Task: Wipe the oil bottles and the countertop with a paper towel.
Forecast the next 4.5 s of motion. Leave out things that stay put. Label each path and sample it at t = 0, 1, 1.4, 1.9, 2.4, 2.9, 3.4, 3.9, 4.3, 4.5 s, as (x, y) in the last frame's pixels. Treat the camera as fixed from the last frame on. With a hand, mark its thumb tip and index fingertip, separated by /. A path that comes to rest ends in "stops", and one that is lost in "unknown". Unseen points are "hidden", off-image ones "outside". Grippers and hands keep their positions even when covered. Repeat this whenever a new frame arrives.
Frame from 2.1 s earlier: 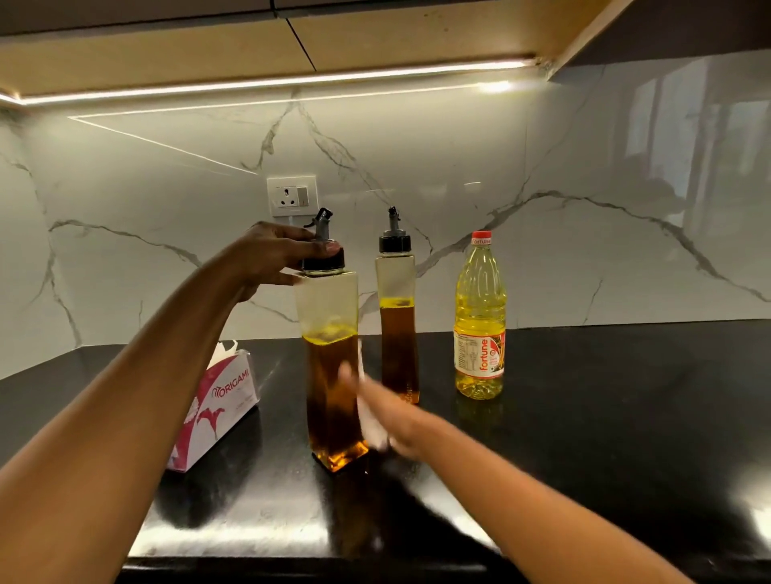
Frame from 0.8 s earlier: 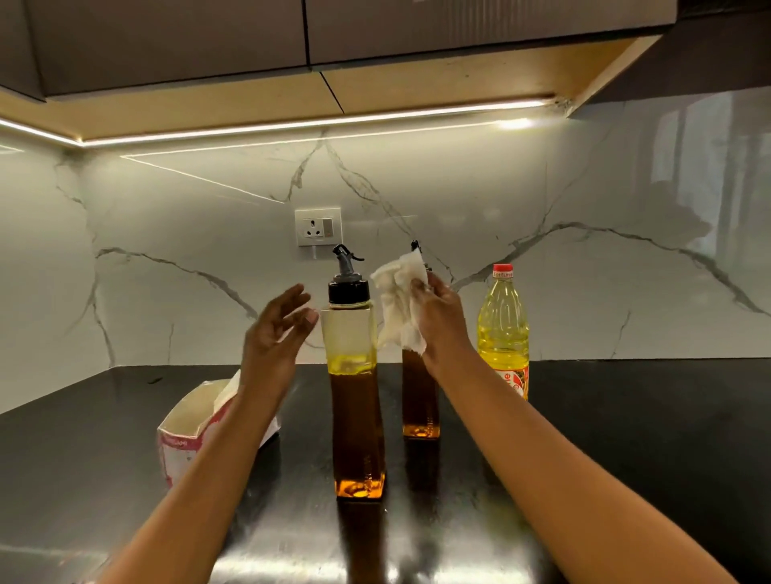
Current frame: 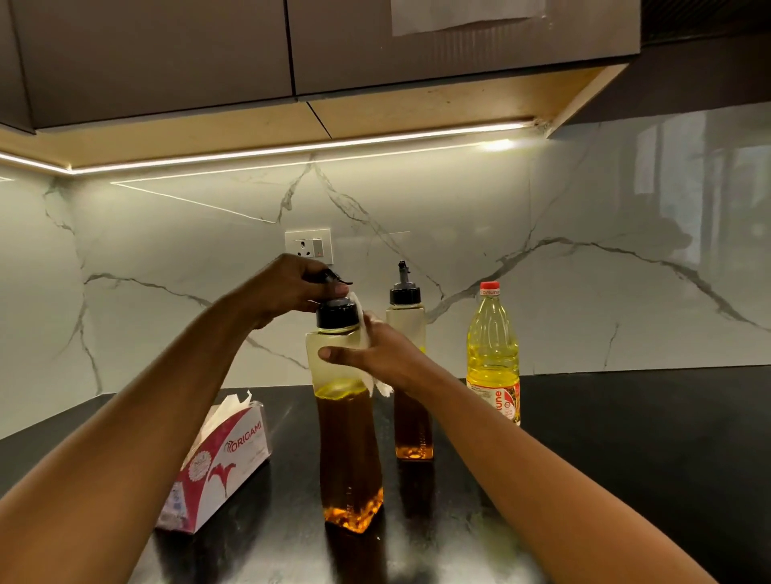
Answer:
white paper towel: (369, 343) (373, 336) (346, 350) (338, 352) (360, 338) (364, 335) (361, 328) (356, 341) (359, 340) (346, 343)
left hand: (343, 290)/(346, 288) (343, 298)/(332, 291) (330, 301)/(336, 289) (327, 298)/(337, 286) (333, 298)/(339, 290) (338, 298)/(345, 289) (328, 301)/(341, 287) (347, 290)/(348, 281) (335, 298)/(343, 284) (329, 302)/(343, 280)
right hand: (320, 350)/(338, 318) (364, 292)/(349, 316) (339, 308)/(350, 294) (326, 331)/(352, 299) (352, 311)/(346, 308) (359, 299)/(342, 316) (355, 300)/(340, 310) (363, 309)/(352, 316) (361, 316)/(350, 321) (355, 315)/(351, 310)

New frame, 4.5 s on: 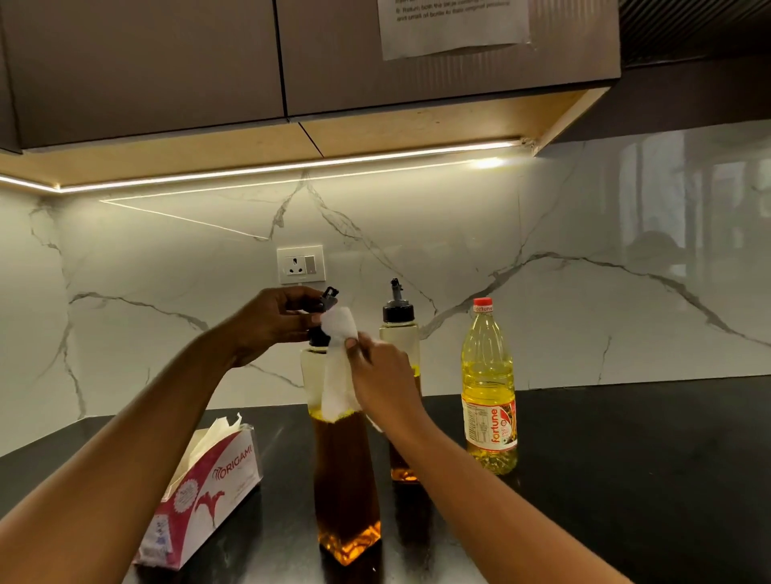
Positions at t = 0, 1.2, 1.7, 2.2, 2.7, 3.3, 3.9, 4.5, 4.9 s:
square oil dispenser with black spout: (341, 440) (330, 435) (335, 438) (333, 435) (333, 434) (340, 415) (332, 394) stops
white paper towel: (339, 364) (322, 379) (353, 359) (389, 391) (413, 451) (428, 451) (445, 445) (454, 441) (455, 438)
left hand: (321, 322)/(335, 299) (320, 313)/(333, 297) (324, 312)/(334, 298) (316, 314)/(333, 296) (368, 492)/(307, 419) (378, 501)/(310, 433) (367, 459)/(317, 434) (424, 292)/(370, 258) (418, 315)/(401, 308)
right hand: (348, 335)/(344, 330) (324, 360)/(333, 324) (340, 313)/(321, 331) (393, 357)/(379, 359) (429, 416)/(411, 414) (442, 417)/(425, 414) (463, 413)/(455, 404) (473, 409)/(467, 400) (474, 409)/(468, 403)

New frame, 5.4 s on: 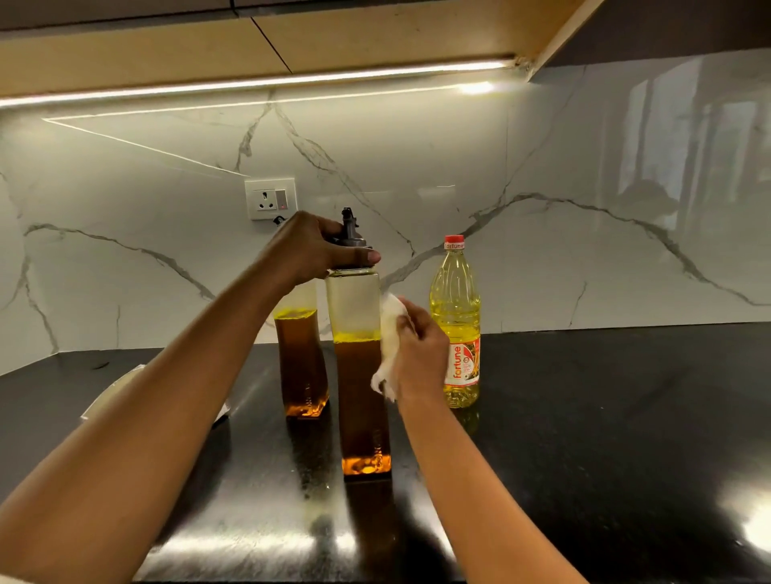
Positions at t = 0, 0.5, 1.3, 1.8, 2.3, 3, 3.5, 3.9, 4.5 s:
square oil dispenser with black spout: (359, 358) (355, 364) (344, 365) (345, 362) (344, 362) (343, 361) (345, 359) stops
white paper towel: (390, 347) (368, 404) (358, 452) (376, 452) (373, 457) (362, 369) (361, 336) (351, 447) (358, 396)
left hand: (384, 257)/(364, 246) (382, 253)/(363, 248) (349, 264)/(360, 240) (339, 259)/(361, 244) (337, 257)/(360, 241) (333, 255)/(356, 238) (356, 252)/(348, 240) (349, 254)/(348, 236) (325, 251)/(350, 237)
right hand: (401, 313)/(394, 296) (412, 309)/(374, 332) (387, 361)/(363, 388) (398, 363)/(352, 391) (393, 371)/(352, 392) (370, 359)/(363, 333) (368, 307)/(366, 285) (350, 382)/(362, 395) (387, 333)/(345, 358)

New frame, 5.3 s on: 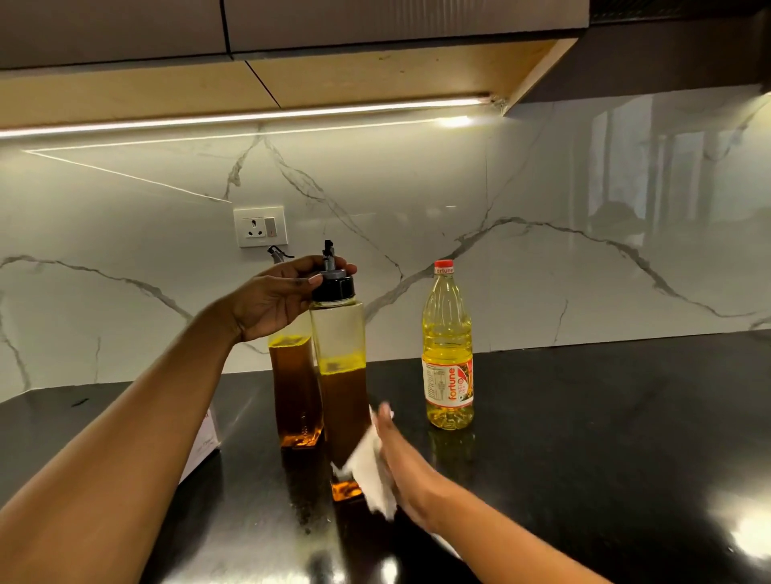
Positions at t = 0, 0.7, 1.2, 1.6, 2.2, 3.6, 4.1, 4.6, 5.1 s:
white paper towel: (371, 467) (362, 460) (351, 453) (339, 416) (349, 478) (358, 434) (372, 355) (380, 325) (393, 294)
left hand: (324, 276)/(348, 263) (331, 277)/(348, 267) (343, 293)/(342, 272) (334, 296)/(332, 269) (329, 296)/(333, 269) (349, 276)/(347, 267) (348, 282)/(353, 273) (343, 276)/(349, 264) (366, 355)/(346, 315)
right hand: (380, 397)/(362, 418) (323, 444)/(359, 414) (352, 399)/(366, 386) (347, 369)/(359, 356) (369, 395)/(332, 452) (334, 426)/(371, 393) (376, 313)/(369, 302) (378, 283)/(364, 267) (400, 269)/(404, 264)

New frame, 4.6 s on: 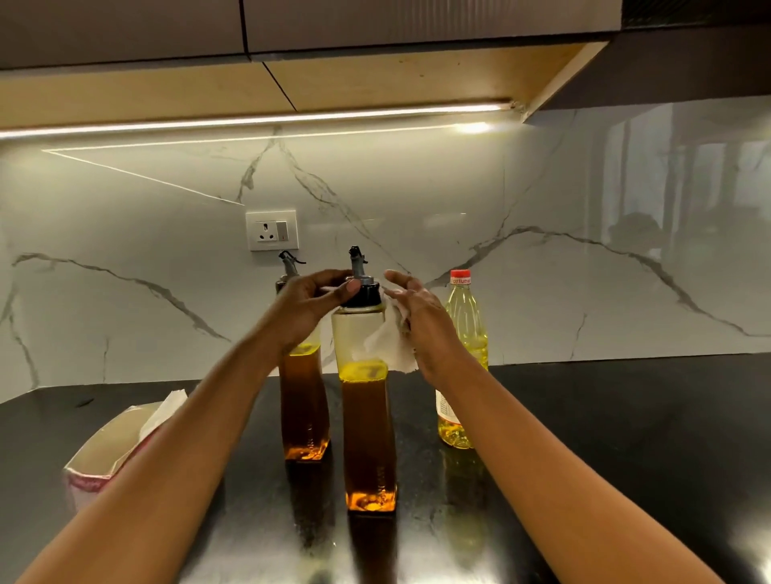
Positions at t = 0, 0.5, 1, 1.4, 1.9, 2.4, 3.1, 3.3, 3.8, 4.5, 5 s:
white paper towel: (394, 337) (407, 304) (378, 297) (386, 290) (390, 291) (388, 287) (395, 290) (383, 302) (377, 310) (391, 313) (394, 313)
left hand: (357, 285)/(362, 272) (379, 370)/(358, 325) (379, 369)/(359, 327) (397, 383)/(345, 320) (383, 414)/(372, 361) (380, 420)/(378, 376) (392, 430)/(349, 351) (386, 428)/(352, 350) (368, 438)/(353, 363) (378, 437)/(355, 396) (373, 431)/(368, 396)
right hand: (392, 293)/(378, 275) (416, 279)/(420, 274) (382, 303)/(384, 282) (385, 297)/(376, 286) (392, 290)/(380, 284) (386, 295)/(376, 290) (395, 298)/(386, 287) (391, 313)/(395, 284) (385, 314)/(388, 290) (391, 309)/(389, 302) (394, 309)/(393, 294)

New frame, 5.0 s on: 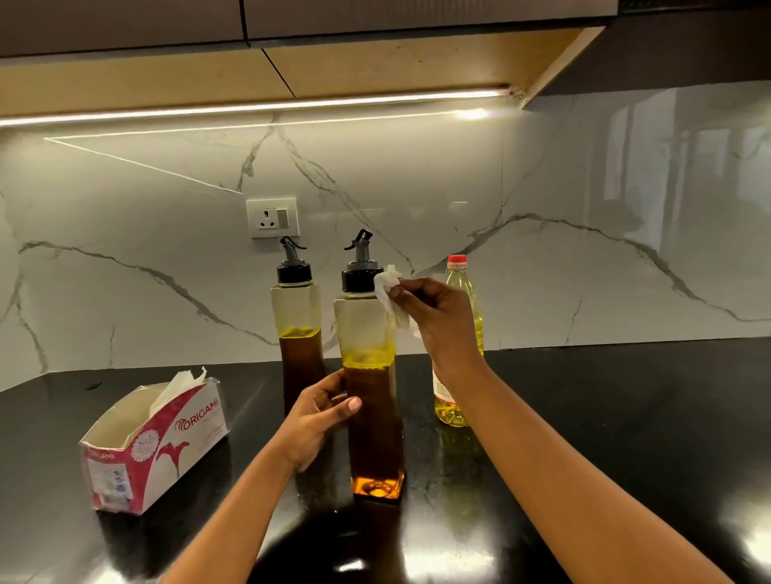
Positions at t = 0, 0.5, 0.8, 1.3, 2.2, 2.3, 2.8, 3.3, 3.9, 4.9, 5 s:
square oil dispenser with black spout: (370, 382) (376, 381) (380, 381) (383, 382) (368, 363) (369, 359) (364, 346) stops
Fortune oil bottle with red cap: (460, 343) (460, 343) (460, 343) (460, 343) (460, 343) (460, 343) (460, 343) (460, 343) (430, 363) (397, 387) (397, 387)
white paper towel: (392, 295) (398, 287) (400, 287) (406, 291) (429, 374) (432, 373) (443, 370) (487, 346) (501, 342) (431, 364) (437, 400)
left hand: (372, 406)/(367, 375) (397, 419)/(372, 364) (393, 421)/(379, 370) (393, 421)/(386, 373) (400, 434)/(366, 381) (397, 428)/(369, 382) (393, 417)/(352, 373) (466, 254)/(444, 231) (451, 276)/(440, 268) (399, 275)/(403, 255) (399, 275)/(405, 255)
right hand: (392, 290)/(391, 276) (393, 280)/(391, 280) (403, 285)/(399, 281) (405, 277)/(397, 278) (439, 357)/(437, 354) (440, 357)/(440, 355) (453, 353)/(451, 347) (502, 331)/(510, 320) (515, 332)/(522, 320) (432, 353)/(421, 353) (432, 380)/(420, 377)

